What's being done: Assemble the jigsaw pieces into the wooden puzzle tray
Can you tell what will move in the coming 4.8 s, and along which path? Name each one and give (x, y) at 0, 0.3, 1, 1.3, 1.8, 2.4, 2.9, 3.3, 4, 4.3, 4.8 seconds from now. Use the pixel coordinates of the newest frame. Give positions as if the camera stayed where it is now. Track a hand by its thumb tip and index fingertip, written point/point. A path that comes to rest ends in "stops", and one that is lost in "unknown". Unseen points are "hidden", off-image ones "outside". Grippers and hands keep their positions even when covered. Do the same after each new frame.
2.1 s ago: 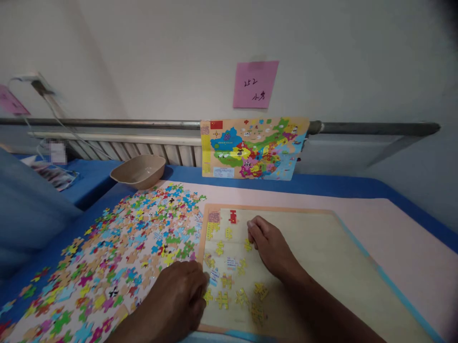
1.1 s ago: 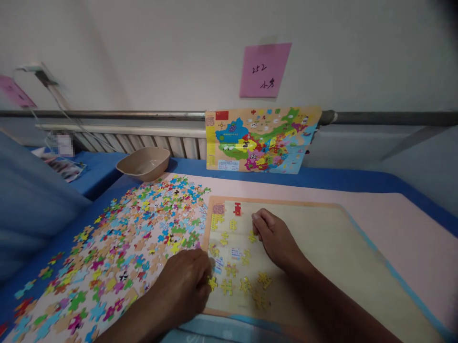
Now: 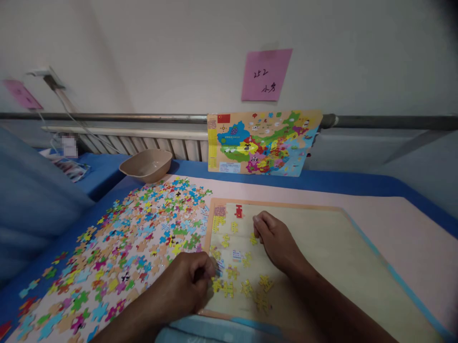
yellow jigsaw edge piece: (217, 285) (217, 279) (216, 269) (216, 268) (217, 264) (219, 259) (218, 259) (212, 248) (216, 237) stops
left hand: (202, 286)/(205, 284) (204, 278)/(204, 273) (205, 272)/(204, 268) (206, 270)/(203, 266) (207, 268)/(204, 269) (210, 266)/(216, 269) (208, 263)/(214, 270) (201, 250)/(205, 260) (205, 239)/(208, 246) stops
right hand: (254, 215)/(260, 231) (245, 225)/(249, 239) (220, 274)/(222, 274) (219, 272)/(221, 273) (221, 262)/(223, 269) (221, 258)/(225, 264) (221, 256)/(225, 264) (233, 240)/(231, 247) (229, 250)/(216, 242) stops

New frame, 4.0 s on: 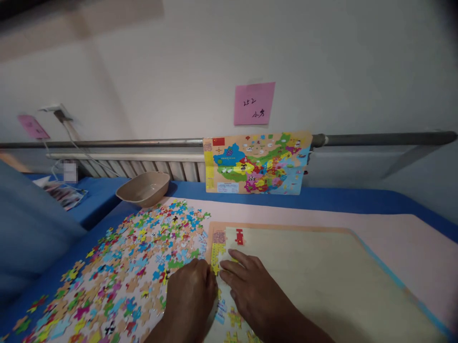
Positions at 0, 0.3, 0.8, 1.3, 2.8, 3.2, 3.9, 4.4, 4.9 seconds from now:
right hand: (230, 287)/(215, 276) (229, 285)/(216, 276) (227, 286)/(215, 275) (226, 287)/(214, 273) (227, 283)/(215, 271) (226, 284)/(215, 272) (228, 285)/(216, 272) (228, 284)/(217, 273) (227, 276)/(217, 271)

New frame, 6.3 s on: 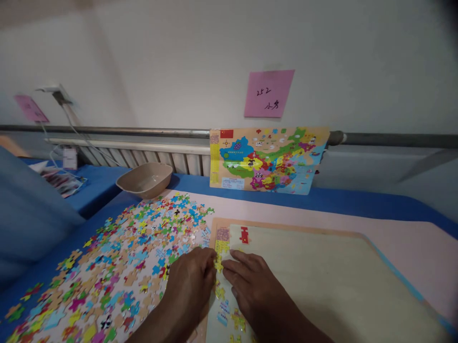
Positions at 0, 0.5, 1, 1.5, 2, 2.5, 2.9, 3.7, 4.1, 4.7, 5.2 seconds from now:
yellow jigsaw edge piece: (218, 265) (218, 266) (217, 292) (215, 329) stops
right hand: (233, 277)/(220, 271) (234, 279)/(219, 271) (245, 267)/(233, 258) (247, 266)/(236, 258) (249, 266)/(238, 259) (261, 250)/(252, 253) (259, 252)/(250, 254) (269, 257)/(268, 268) (272, 267)/(271, 272) (259, 307)/(259, 294) (250, 321)/(240, 310)

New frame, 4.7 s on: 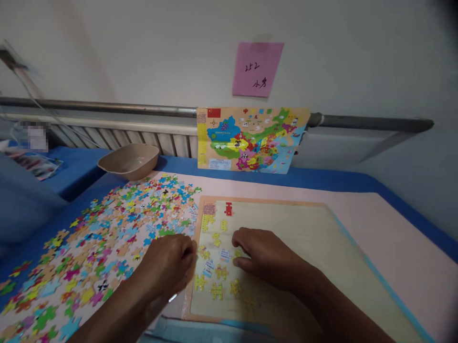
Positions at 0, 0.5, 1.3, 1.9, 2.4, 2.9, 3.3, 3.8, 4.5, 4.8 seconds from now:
left hand: (183, 256)/(185, 263) (187, 250)/(186, 257) (186, 250)/(188, 256) (185, 251)/(188, 257) (187, 254)/(190, 258) (188, 252)/(191, 261) (191, 253)/(191, 259) (194, 252)/(198, 256) (195, 252)/(195, 261) (189, 247)/(194, 253)
right hand: (238, 261)/(238, 252) (230, 272)/(222, 265) (227, 277)/(221, 270) (231, 270)/(224, 265) (237, 260)/(229, 254) (241, 243)/(239, 244) (239, 243)/(237, 244) (239, 245)/(237, 245) (236, 245)/(233, 247) (226, 255)/(219, 252)

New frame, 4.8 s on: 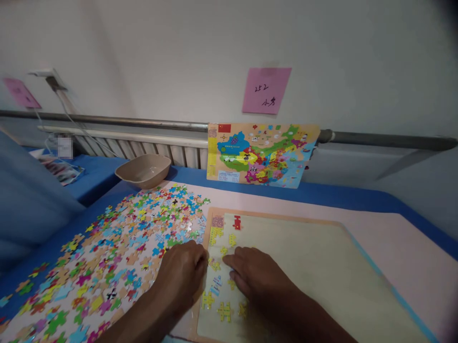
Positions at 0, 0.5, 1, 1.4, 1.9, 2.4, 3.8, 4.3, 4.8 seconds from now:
left hand: (197, 261)/(202, 268) (200, 261)/(201, 267) (203, 264)/(203, 268) (204, 266)/(210, 267) (188, 289)/(190, 301) (194, 303)/(194, 316) (213, 294)/(213, 313) (207, 303)/(207, 315) (214, 308)/(216, 320)
right hand: (234, 272)/(227, 268) (226, 274)/(223, 275) (229, 274)/(222, 269) (236, 262)/(233, 261) (246, 255)/(246, 260) (252, 250)/(257, 259) (251, 249)/(254, 256) stops

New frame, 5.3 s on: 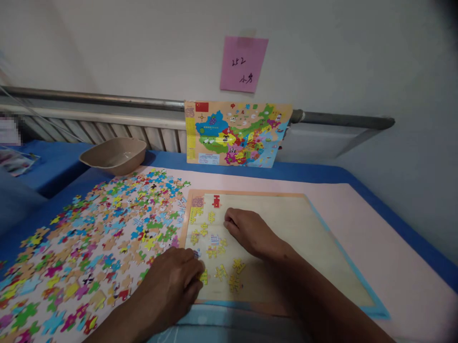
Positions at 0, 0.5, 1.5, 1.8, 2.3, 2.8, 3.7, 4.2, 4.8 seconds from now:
yellow jigsaw piece: (235, 283) (235, 283) hidden hidden hidden (204, 238) (197, 243) (197, 241) (212, 229)
left hand: (193, 276)/(195, 284) (193, 273)/(195, 284) (234, 290)/(233, 288) (232, 282)/(231, 281) (203, 249)/(216, 251) (195, 242)/(198, 237) (192, 241)/(191, 240) (193, 241)/(190, 240) (186, 234)/(182, 234)
right hand: (228, 222)/(231, 227) (228, 222)/(230, 227) (228, 223)/(231, 227) (228, 223)/(231, 227) (215, 227)/(216, 234) (205, 238)/(208, 233) (195, 242)/(203, 240) (196, 242)/(203, 241) (218, 228)/(219, 227)

